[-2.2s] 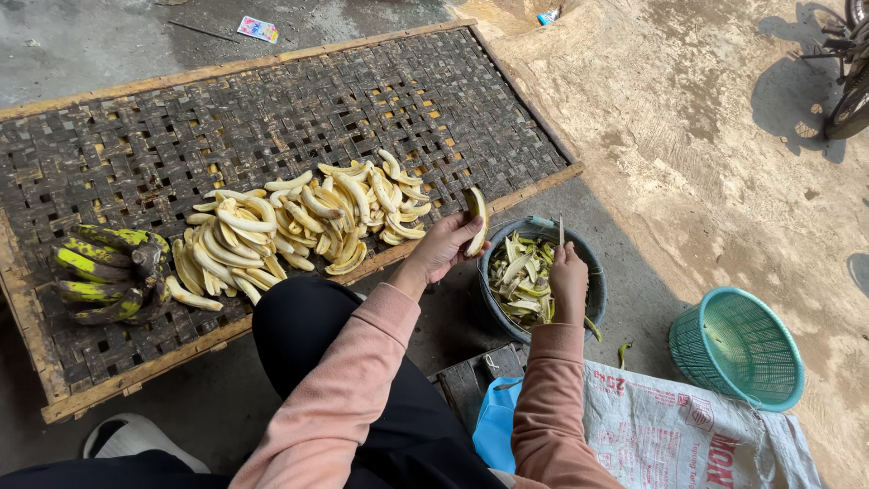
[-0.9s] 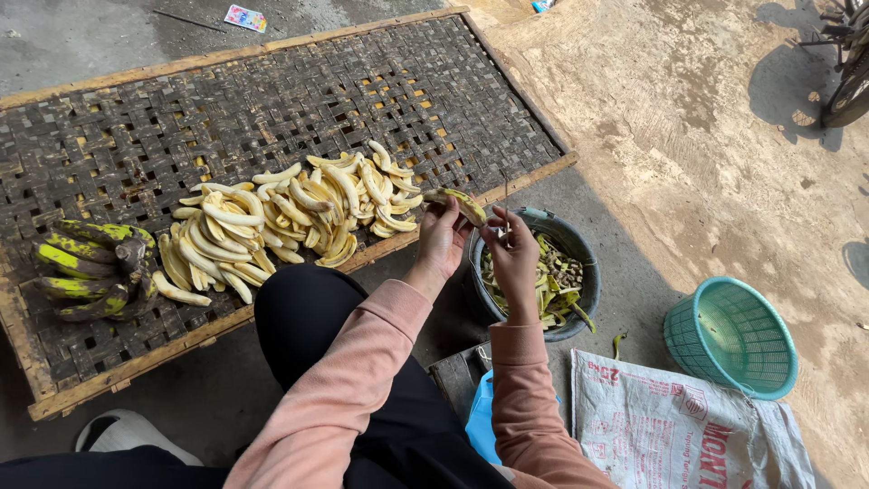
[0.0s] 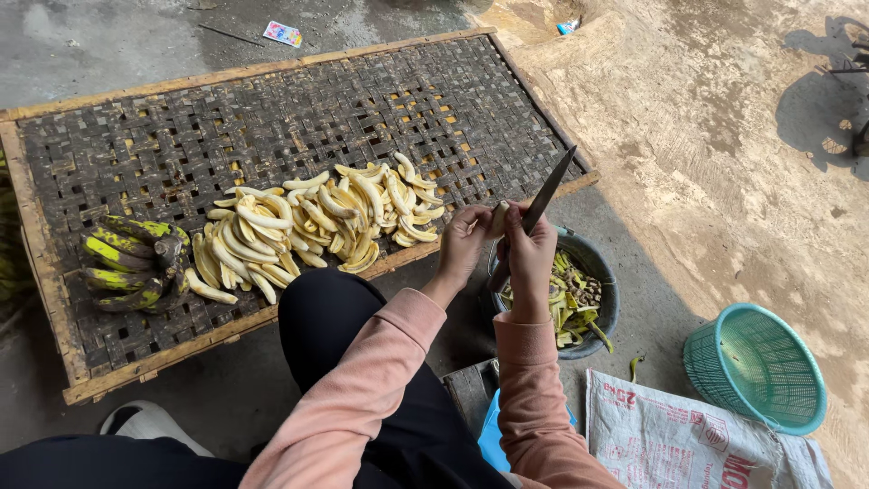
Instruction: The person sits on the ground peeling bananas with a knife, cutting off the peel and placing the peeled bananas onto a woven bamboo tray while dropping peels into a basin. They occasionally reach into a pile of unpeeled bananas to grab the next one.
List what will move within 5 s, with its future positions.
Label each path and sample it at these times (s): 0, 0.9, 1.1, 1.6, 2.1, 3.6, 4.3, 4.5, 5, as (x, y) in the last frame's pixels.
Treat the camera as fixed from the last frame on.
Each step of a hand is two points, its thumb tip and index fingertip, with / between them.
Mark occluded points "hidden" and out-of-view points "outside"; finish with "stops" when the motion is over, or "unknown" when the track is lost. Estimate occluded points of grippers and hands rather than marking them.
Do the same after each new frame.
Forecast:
kitchen knife: (539, 204) (612, 241) (502, 243) (429, 240) (392, 239) (417, 217) (459, 205) (492, 219) (551, 259)
green banana: (497, 220) (467, 221) (456, 217) (410, 201) (382, 213) hidden hidden hidden hidden
dark-spotted banana: hidden hidden hidden hidden hidden (158, 303) (431, 185) (481, 214) (517, 226)
left hand: (488, 220)/(493, 216) (461, 200)/(473, 192) (444, 193)/(453, 180) (384, 177)/(403, 172) (344, 184)/(364, 178) (163, 269)/(145, 296) (428, 196)/(425, 170) (477, 223)/(477, 198) (516, 228)/(519, 203)
right hand: (512, 209)/(505, 210) (594, 236)/(600, 234) (499, 264)/(505, 236) (442, 266)/(435, 235) (408, 265)/(402, 232) (417, 233)/(434, 200) (464, 227)/(484, 183) (494, 241)/(513, 207) (571, 244)/(543, 252)

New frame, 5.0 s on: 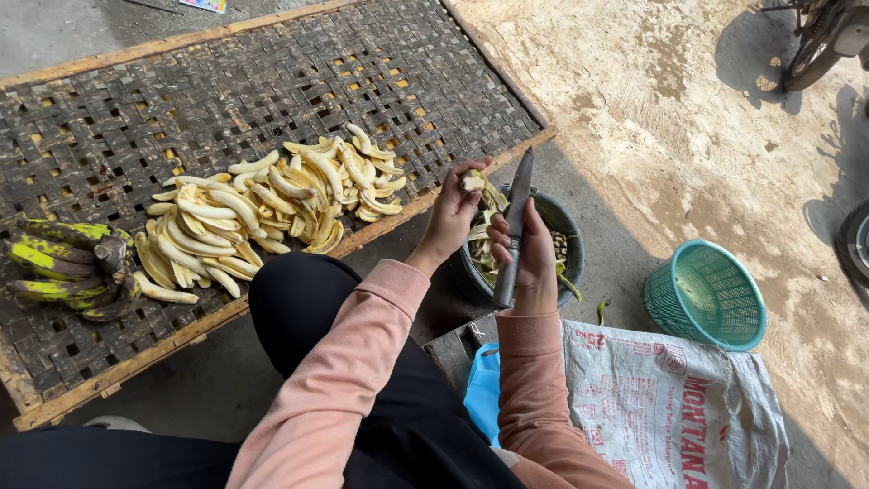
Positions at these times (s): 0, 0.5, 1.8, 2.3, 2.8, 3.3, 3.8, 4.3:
kitchen knife: (517, 217) hidden (488, 175) (531, 185) (510, 210) (556, 201) (411, 230) (373, 202)
dark-spotted banana: (481, 187) (451, 173) (461, 195) (465, 212) (468, 199) (436, 193) (395, 189) (358, 199)
left hand: (481, 189)/(481, 163) (447, 167)/(456, 171) (453, 188)/(460, 190) (481, 227)/(477, 182) (463, 181)/(464, 169) (426, 166)/(433, 151) (374, 165)/(382, 158) (333, 175)/(342, 164)
right hand: (535, 200)/(508, 211) (515, 223)/(518, 206) (468, 191)/(468, 184) (513, 184)/(507, 189) (489, 221)/(495, 208) (539, 204)/(554, 189) (418, 246)/(416, 210) (374, 233)/(366, 199)

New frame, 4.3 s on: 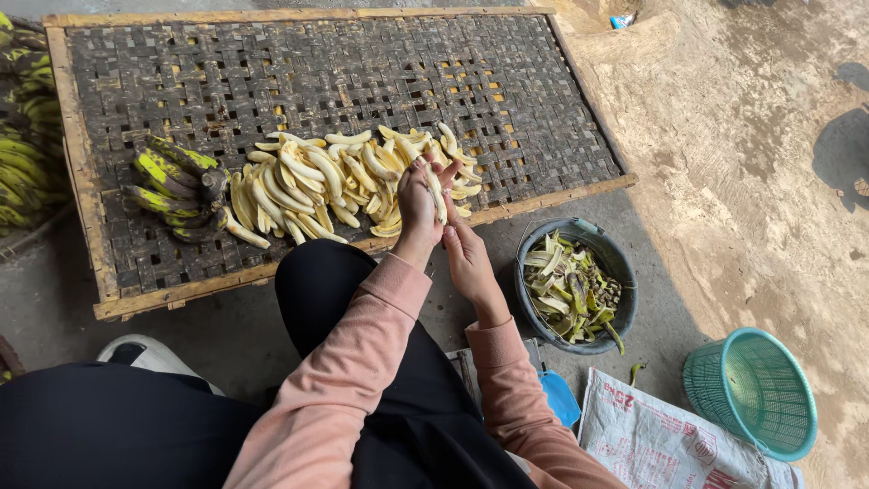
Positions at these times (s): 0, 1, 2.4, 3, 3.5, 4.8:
kitchen knife: (452, 200) (402, 141) (583, 235) (580, 249) (674, 243) (522, 260)
green banana: hidden (161, 196) (561, 234) (530, 204) (558, 232) (494, 204)
left hand: (419, 166)/(431, 158) (165, 176)/(128, 226) (555, 230)/(567, 215) (539, 207)/(526, 185) (550, 229)/(564, 231) (487, 176)/(500, 175)
right hand: (446, 229)/(447, 196) (413, 171)/(416, 123) (592, 236)/(569, 234) (552, 259)/(581, 242) (652, 250)/(651, 248) (527, 269)/(532, 239)

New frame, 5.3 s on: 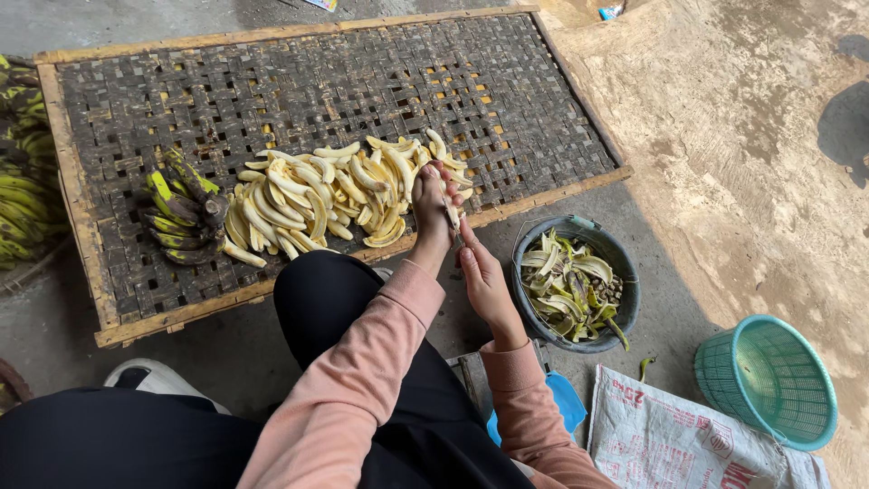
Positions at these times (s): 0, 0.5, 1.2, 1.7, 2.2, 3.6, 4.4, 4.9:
kitchen knife: (455, 231) (435, 195) (409, 148) (475, 203) (523, 180) (539, 230) (593, 218) (596, 225)
green banana: (447, 201) (405, 204) hidden hidden hidden hidden hidden hidden
bright green banana: (168, 196) (168, 196) (161, 189) (145, 186) (507, 164) (510, 190) (545, 230) (527, 247)
left hand: (428, 168)/(440, 167) (390, 179)/(404, 172) (197, 191)/(144, 196) (179, 173)/(146, 174) (500, 177)/(510, 148) (523, 199)/(512, 192) (536, 220)/(538, 225) (535, 242)/(545, 213)
right hand: (462, 251)/(463, 220) (409, 221)/(404, 195) (418, 174)/(425, 132) (468, 226)/(490, 192) (520, 208)/(546, 164) (535, 233)/(548, 223) (568, 218)/(561, 216) (581, 218)/(574, 221)

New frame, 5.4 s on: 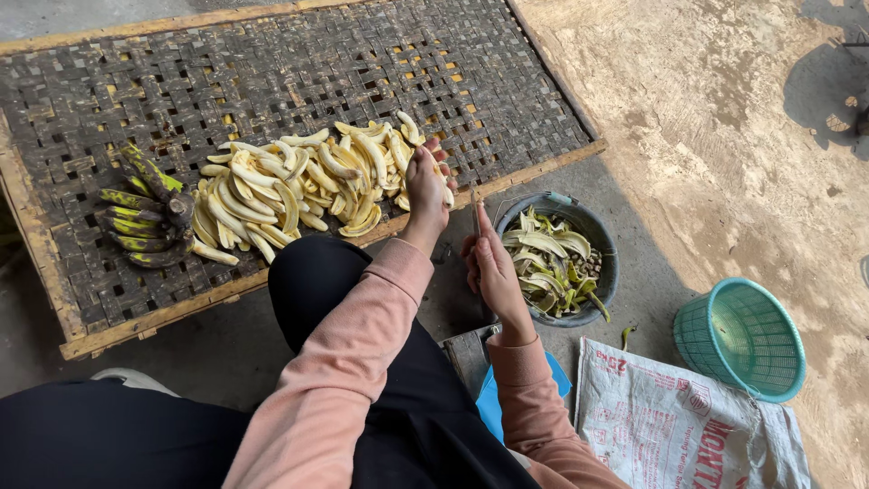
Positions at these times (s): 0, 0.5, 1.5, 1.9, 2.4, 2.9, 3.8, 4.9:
kitchen knife: (477, 225) (412, 217) (335, 133) (405, 154) (460, 207) (490, 185) (557, 248) (550, 186)
bright green banana: (443, 183) (402, 186) hidden hidden hidden hidden hidden hidden
green black-mottled banana: (152, 174) (152, 174) (152, 174) (152, 174) (169, 159) (327, 72) (483, 170) (502, 183)
left hand: (419, 150)/(437, 143) (368, 148)/(387, 137) (255, 105)/(188, 109) (160, 175)/(110, 174) (187, 158)/(182, 150) (341, 85)/(315, 66) (466, 159)/(486, 148) (508, 186)/(505, 163)
right hand: (482, 240)/(482, 208) (421, 229)/(416, 196) (365, 156)/(336, 109) (411, 183)/(426, 141) (458, 232)/(479, 198) (474, 200)/(492, 162) (571, 234)/(552, 243) (526, 191)/(533, 179)

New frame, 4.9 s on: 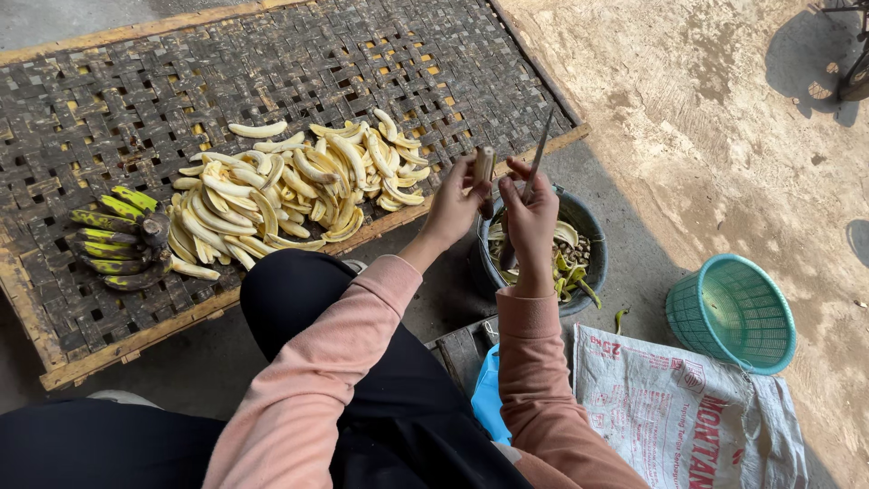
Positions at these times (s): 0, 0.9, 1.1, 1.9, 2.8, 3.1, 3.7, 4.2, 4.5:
kitchen knife: (531, 177) (519, 194) (529, 174) (517, 168) (466, 192) (549, 193) (382, 195) (325, 199) (318, 201)
green black-mottled banana: (482, 177) (445, 153) (466, 170) (454, 167) (421, 157) (412, 178) (341, 172) (308, 164) (303, 167)
left hand: (488, 180)/(484, 155) (454, 152)/(431, 133) (468, 163)/(470, 152) (438, 156)/(452, 138) (429, 164)/(419, 134) (416, 163)/(424, 151) (310, 131)/(316, 126) (270, 137)/(285, 121) (269, 143)/(286, 128)
right hand: (507, 183)/(514, 171) (495, 196)/(506, 179) (504, 174)/(505, 172) (490, 178)/(489, 179) (442, 194)/(444, 189) (524, 193)/(530, 188) (385, 195)/(381, 163) (342, 223)/(332, 191) (338, 224)/(328, 194)

